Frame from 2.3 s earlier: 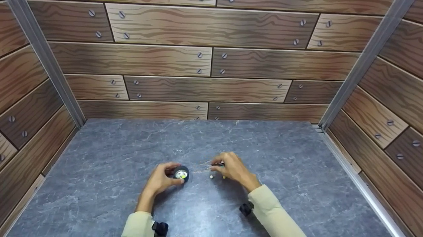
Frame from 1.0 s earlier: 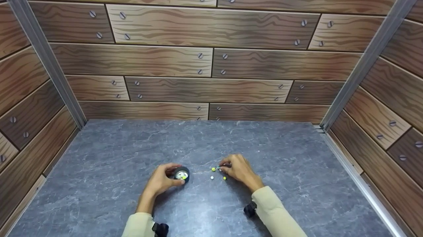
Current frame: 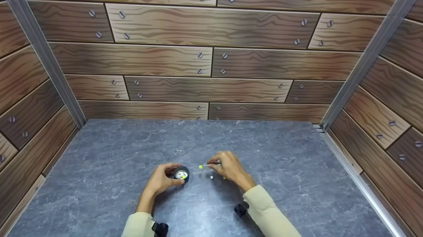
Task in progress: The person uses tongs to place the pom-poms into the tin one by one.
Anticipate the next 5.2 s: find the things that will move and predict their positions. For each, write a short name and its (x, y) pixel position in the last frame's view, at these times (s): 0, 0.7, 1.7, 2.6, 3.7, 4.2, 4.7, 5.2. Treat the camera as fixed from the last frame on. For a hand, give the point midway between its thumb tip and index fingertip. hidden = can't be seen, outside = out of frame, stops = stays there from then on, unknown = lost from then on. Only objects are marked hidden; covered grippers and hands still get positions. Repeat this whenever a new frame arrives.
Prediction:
metal tweezers: (212, 164) (197, 166) (207, 163) (227, 159) (230, 164) (230, 164) (230, 163) (220, 161)
larger neon yellow pom-pom: (201, 167) (186, 169) (186, 173) stops
blue pom-pom: hidden hidden hidden (219, 167) (219, 167) (218, 167) (218, 165) (208, 164)
right hand: (214, 166) (199, 167) (207, 165) (229, 161) (233, 165) (233, 166) (232, 165) (224, 164)

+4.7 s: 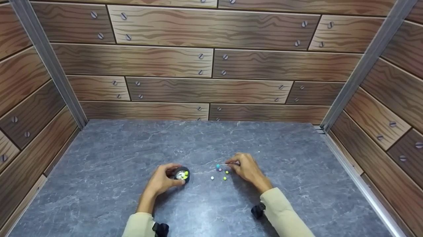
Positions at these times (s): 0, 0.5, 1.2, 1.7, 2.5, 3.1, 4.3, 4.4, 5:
metal tweezers: (230, 164) (221, 162) (205, 164) (197, 166) (193, 168) (206, 165) (228, 169) (227, 170) (225, 174)
blue pom-pom: (218, 166) (208, 165) (192, 167) (185, 170) (179, 174) stops
right hand: (233, 166) (224, 164) (209, 166) (201, 168) (197, 168) (209, 167) (229, 171) (229, 172) (227, 175)

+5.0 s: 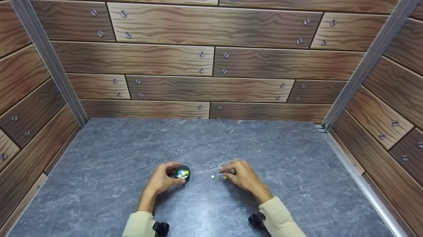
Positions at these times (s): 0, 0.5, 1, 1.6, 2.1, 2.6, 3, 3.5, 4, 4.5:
metal tweezers: (226, 172) (224, 174) (225, 175) (224, 174) (221, 171) (215, 170) (209, 168) (201, 167) stops
white pom-pom: (213, 177) (213, 177) (213, 177) (213, 177) (209, 174) (203, 171) (197, 170) (189, 171) (186, 173) (184, 174)
right hand: (227, 174) (226, 176) (227, 176) (227, 176) (223, 173) (218, 172) (212, 170) (204, 170) stops

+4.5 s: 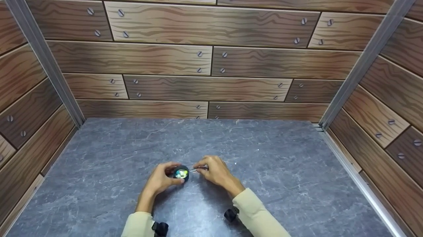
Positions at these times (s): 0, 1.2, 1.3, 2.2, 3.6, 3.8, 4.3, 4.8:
metal tweezers: (199, 169) (227, 162) (227, 164) (232, 166) (214, 167) (213, 168) (210, 169) (207, 168)
pale lavender pom-pom: hidden (220, 168) (220, 168) (221, 168) (204, 169) (201, 170) (198, 171) (196, 170)
right hand: (202, 170) (228, 165) (229, 166) (234, 169) (218, 169) (215, 171) (213, 171) (210, 170)

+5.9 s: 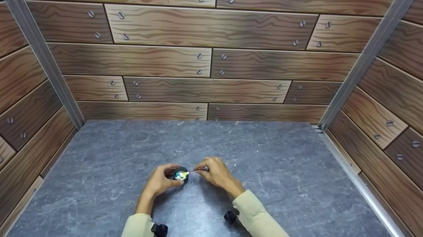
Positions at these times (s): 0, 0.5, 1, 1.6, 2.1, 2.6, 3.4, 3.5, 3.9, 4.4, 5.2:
metal tweezers: (199, 170) (194, 172) (197, 171) (218, 169) (235, 168) (238, 170) (238, 170) (238, 170) (238, 170) (235, 167) (214, 166)
small neon yellow pom-pom: (226, 172) (226, 172) (226, 172) (226, 172) (226, 172) (226, 172) (226, 172) (226, 172) (226, 172) (223, 169) (202, 167)
right hand: (202, 173) (198, 174) (200, 173) (219, 171) (235, 170) (239, 171) (241, 172) (240, 172) (240, 172) (237, 169) (217, 168)

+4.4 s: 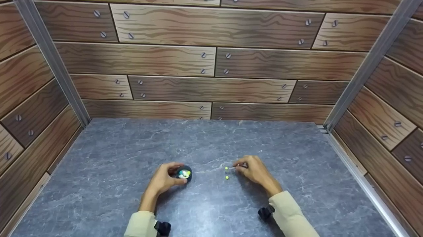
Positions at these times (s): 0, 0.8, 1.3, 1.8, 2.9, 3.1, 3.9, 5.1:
metal tweezers: (238, 167) (217, 165) (204, 166) (197, 167) (198, 169) (200, 168) (233, 167) (239, 174)
small neon yellow pom-pom: (227, 169) (205, 166) (192, 168) (186, 170) (187, 174) (187, 174) hidden hidden
right hand: (240, 169) (220, 167) (207, 167) (200, 168) (200, 171) (203, 170) (233, 170) (241, 177)

